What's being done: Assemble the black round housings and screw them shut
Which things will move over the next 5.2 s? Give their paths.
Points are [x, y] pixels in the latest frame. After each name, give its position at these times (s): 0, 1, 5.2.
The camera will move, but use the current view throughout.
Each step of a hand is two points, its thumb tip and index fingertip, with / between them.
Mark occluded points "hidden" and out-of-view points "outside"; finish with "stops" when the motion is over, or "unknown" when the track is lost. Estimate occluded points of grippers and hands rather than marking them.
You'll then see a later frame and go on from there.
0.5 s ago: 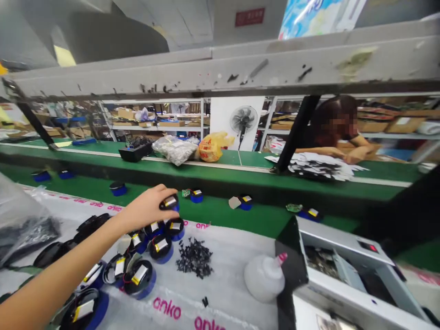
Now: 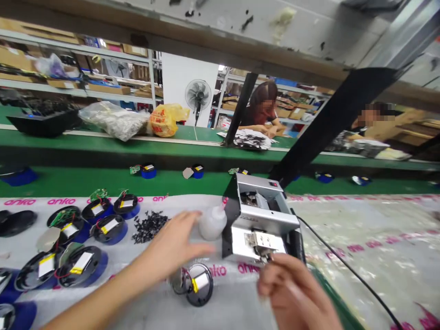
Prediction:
white squeeze bottle with pink nozzle: [212, 222] [292, 258] hidden
left hand: [219, 256]/[210, 220] [199, 325]/[203, 278] unknown

